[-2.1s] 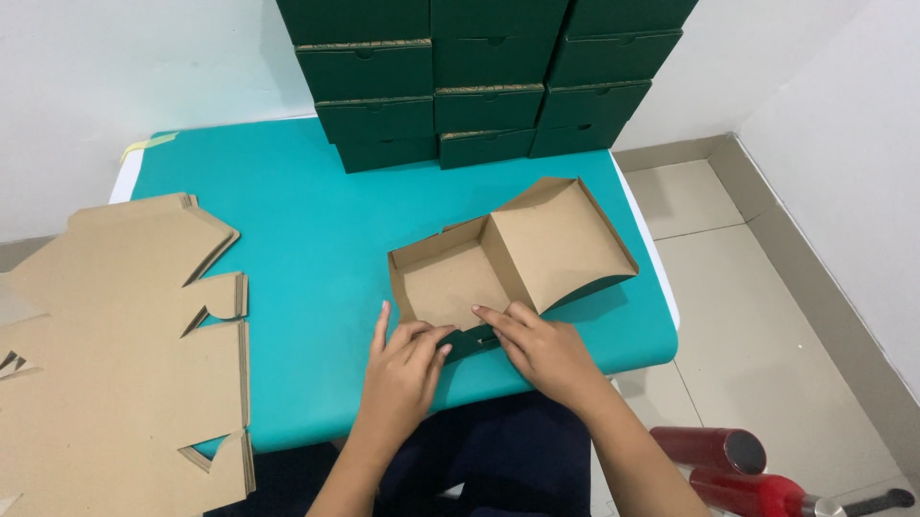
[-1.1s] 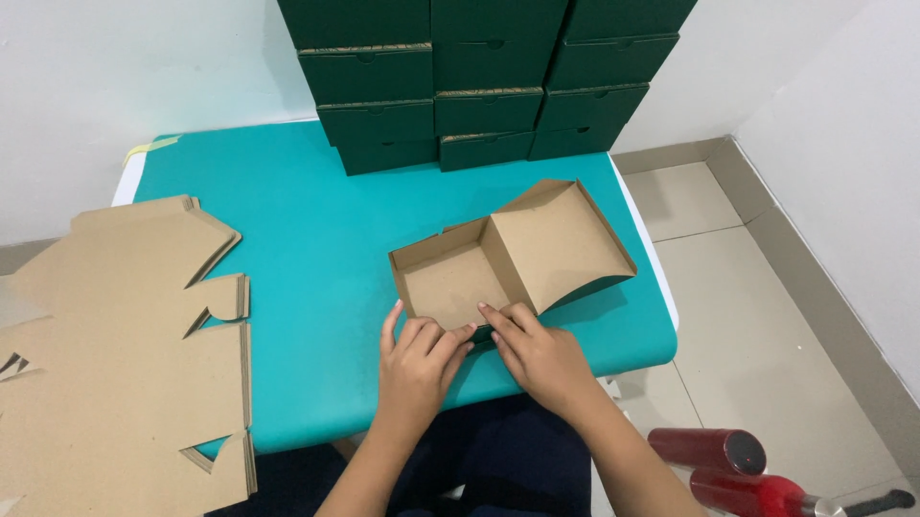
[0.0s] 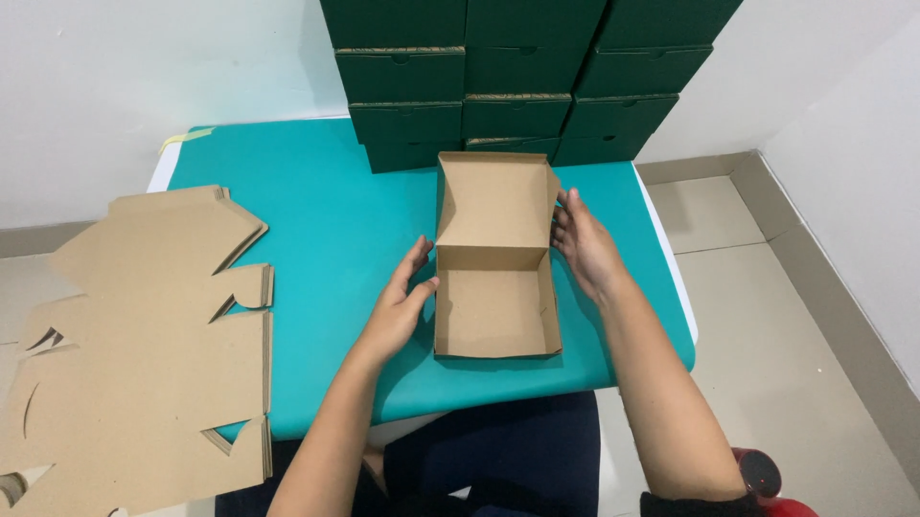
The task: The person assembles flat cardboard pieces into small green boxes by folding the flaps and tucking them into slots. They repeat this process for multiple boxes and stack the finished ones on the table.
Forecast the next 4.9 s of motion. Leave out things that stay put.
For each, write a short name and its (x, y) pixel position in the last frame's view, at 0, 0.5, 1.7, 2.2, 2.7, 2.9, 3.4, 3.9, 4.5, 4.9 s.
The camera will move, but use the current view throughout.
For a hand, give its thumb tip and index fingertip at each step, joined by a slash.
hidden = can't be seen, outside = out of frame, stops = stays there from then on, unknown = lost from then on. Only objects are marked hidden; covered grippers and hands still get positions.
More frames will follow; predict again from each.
green cardboard box with leaf-patterned lid: (496, 273) (498, 294) (498, 301) (497, 300) (498, 301) (499, 301) (496, 300) (492, 306) (491, 300) (450, 170)
left hand: (437, 279)/(425, 236) (457, 293)/(425, 243) (430, 306)/(441, 253) (422, 304)/(438, 252) (417, 299)/(441, 253) (417, 301)/(440, 253) (425, 343)/(439, 276) (438, 355)/(446, 328) (445, 354)/(431, 315) (406, 285)/(363, 227)
right hand: (572, 187)/(551, 187) (562, 277)/(561, 231) (562, 319)/(552, 273) (559, 318)/(547, 273) (566, 318)/(552, 275) (564, 317)/(551, 275) (567, 333)/(546, 281) (567, 343)/(546, 324) (539, 362)/(550, 312) (528, 244)/(552, 206)

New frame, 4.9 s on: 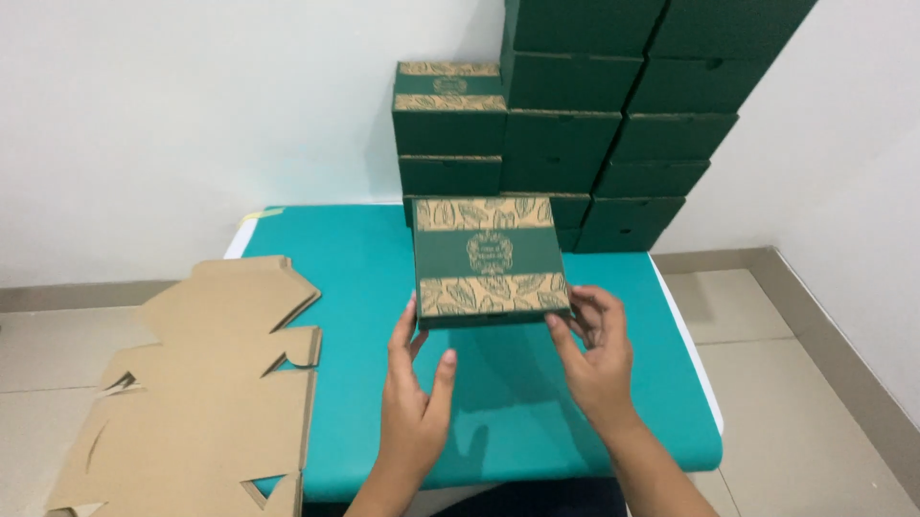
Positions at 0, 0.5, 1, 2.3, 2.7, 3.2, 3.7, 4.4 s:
green cardboard box with leaf-patterned lid: (490, 260) (452, 78) (453, 56) (451, 101) stops
flat brown and green cardboard box blank: (204, 395) (204, 395) (204, 395) (201, 415) (207, 401) (490, 375) (511, 365) (517, 365)
left hand: (448, 352)/(415, 301) (415, 132)/(374, 91) (422, 111)/(386, 68) outside/(131, 516) outside (411, 492)/(418, 485) (466, 430)/(470, 401) (506, 501)/(511, 437)
right hand: (552, 323)/(573, 292) (518, 118)/(527, 105) (515, 100)/(515, 95) outside (256, 473)/(239, 470) (587, 468)/(569, 468) (603, 417)/(600, 394) (550, 473)/(561, 429)

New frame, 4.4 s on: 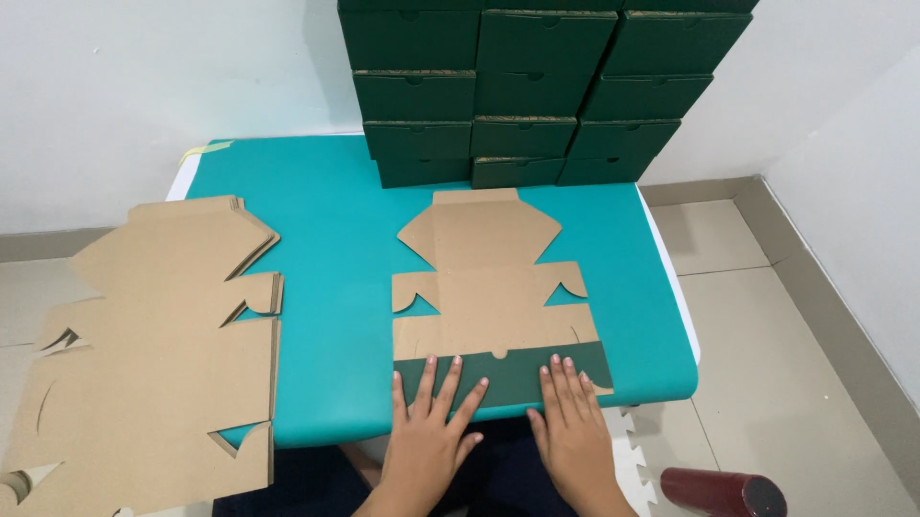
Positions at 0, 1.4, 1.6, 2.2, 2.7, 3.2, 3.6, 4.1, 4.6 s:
flat brown and green cardboard box blank: (494, 304) (492, 299) (489, 301) (490, 300) (497, 306) (516, 308) (512, 292) stops
left hand: (483, 439)/(487, 379) (517, 411)/(491, 347) (516, 409)/(490, 347) (510, 410)/(488, 347) (435, 344)/(400, 317) (443, 341)/(433, 311) (473, 354)/(461, 321) (513, 429)/(486, 349) (504, 430)/(488, 357)
right hand: (527, 411)/(539, 368) (504, 273)/(495, 264) (499, 311)/(491, 292) (501, 368)/(495, 350) (546, 362)/(578, 310) (577, 336)/(600, 311) (544, 348)/(535, 324) (550, 363)/(539, 352) (594, 271)/(612, 250)

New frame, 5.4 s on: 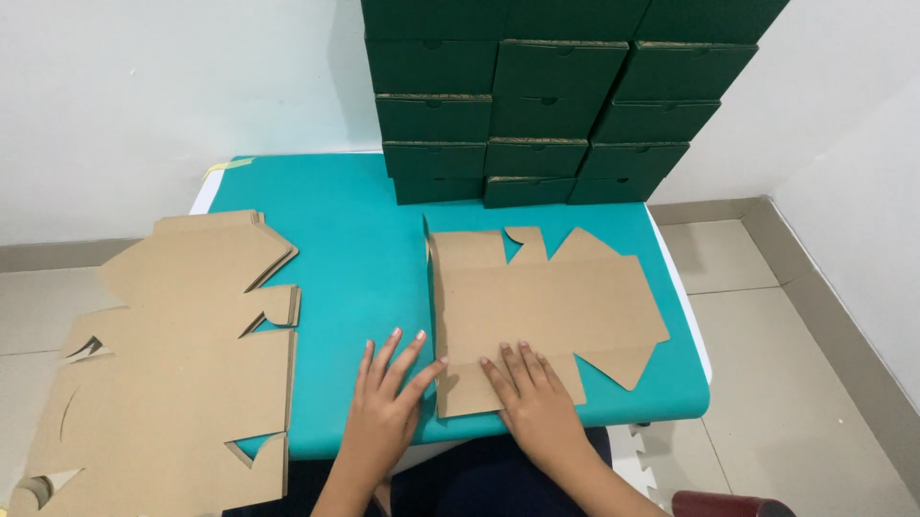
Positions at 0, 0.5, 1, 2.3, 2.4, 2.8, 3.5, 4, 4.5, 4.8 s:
flat brown and green cardboard box blank: (532, 309) (515, 310) (515, 310) (515, 308) (513, 307) (514, 309) (496, 317) stops
left hand: (418, 387)/(442, 359) (395, 363)/(378, 349) (410, 408)/(406, 360) (431, 396)/(436, 361) (431, 397)/(436, 362) (431, 403)/(435, 362) (502, 425)/(490, 368) (525, 419)/(508, 363) (527, 433)/(507, 364) (530, 434)/(507, 364)
right hand: (502, 403)/(484, 359) (429, 421)/(423, 373) (411, 411)/(418, 356) (455, 368)/(452, 352) (446, 376)/(443, 358) (513, 371)/(508, 356) (519, 431)/(506, 379) (532, 354)/(547, 320) (552, 374)/(547, 359) (568, 395)/(565, 361)

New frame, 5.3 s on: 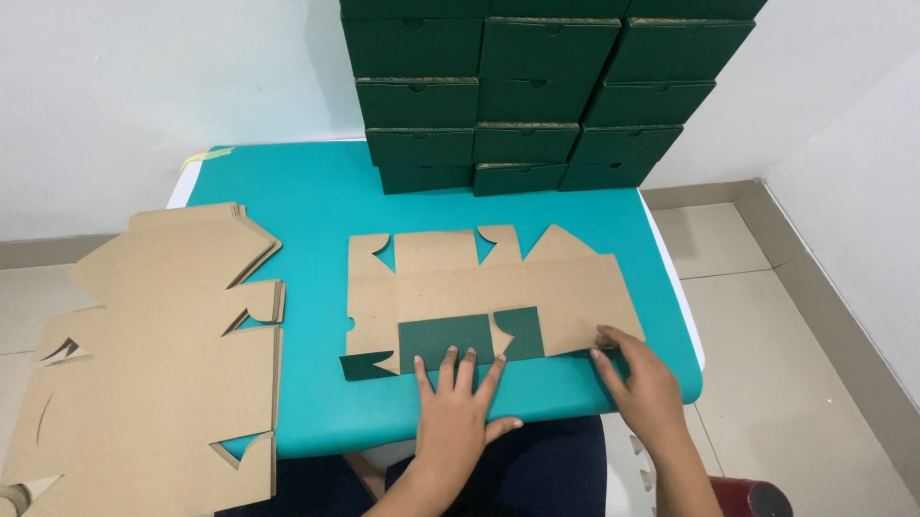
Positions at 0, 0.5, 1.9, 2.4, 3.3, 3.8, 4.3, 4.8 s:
flat brown and green cardboard box blank: (489, 307) (488, 308) (454, 309) (452, 311) (493, 360) (512, 330) (498, 311) (501, 309)
left hand: (523, 427)/(500, 356) (522, 426)/(499, 357) (538, 477)/(553, 400) (550, 450)/(559, 401) (438, 491)/(453, 488) (351, 375)/(335, 343) (385, 398)/(364, 360) (408, 402)/(389, 362)
right hand: (594, 356)/(599, 329) (550, 362)/(550, 349) (556, 409)/(563, 359) (557, 378)/(567, 326) (569, 478)/(551, 472) (427, 427)/(407, 408) (403, 363)/(398, 337) (411, 385)/(401, 352)

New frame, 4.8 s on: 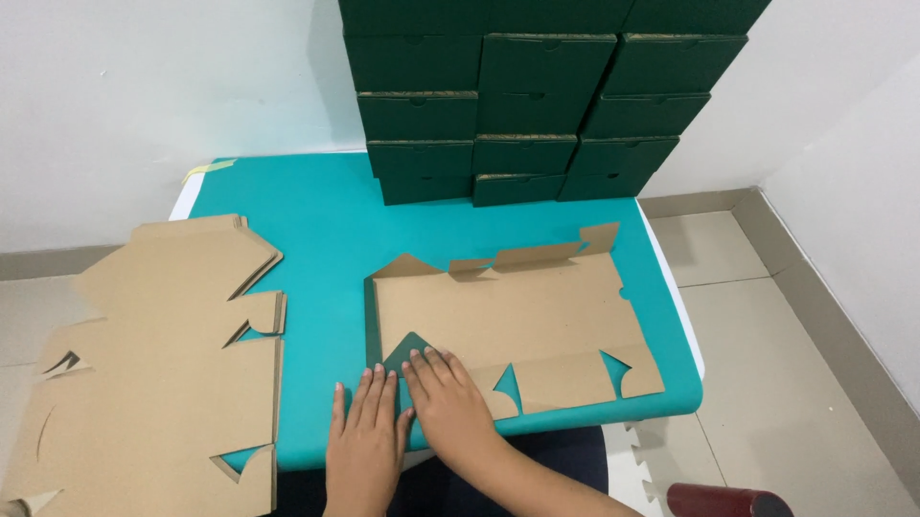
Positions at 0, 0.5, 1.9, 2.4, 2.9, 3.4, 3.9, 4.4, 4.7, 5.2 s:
flat brown and green cardboard box blank: (503, 320) (501, 319) (506, 317) (507, 317) (506, 316) (505, 316) (506, 315) (505, 313) (506, 313) (477, 307)
left hand: (412, 414)/(393, 374) (423, 414)/(415, 373) (500, 416)/(476, 364) (503, 425)/(462, 367) (502, 423)/(462, 366) (503, 423)/(462, 367) (504, 424)/(463, 368) (504, 423)/(465, 369) (493, 414)/(461, 368) (451, 390)/(425, 366)
right hand: (414, 398)/(405, 364) (458, 447)/(439, 398) (496, 376)/(497, 359) (507, 407)/(508, 364) (507, 425)/(518, 397) (544, 348)/(561, 328) (580, 364)/(578, 353) (599, 380)/(627, 340) (679, 391)/(652, 359) (601, 381)/(609, 380)

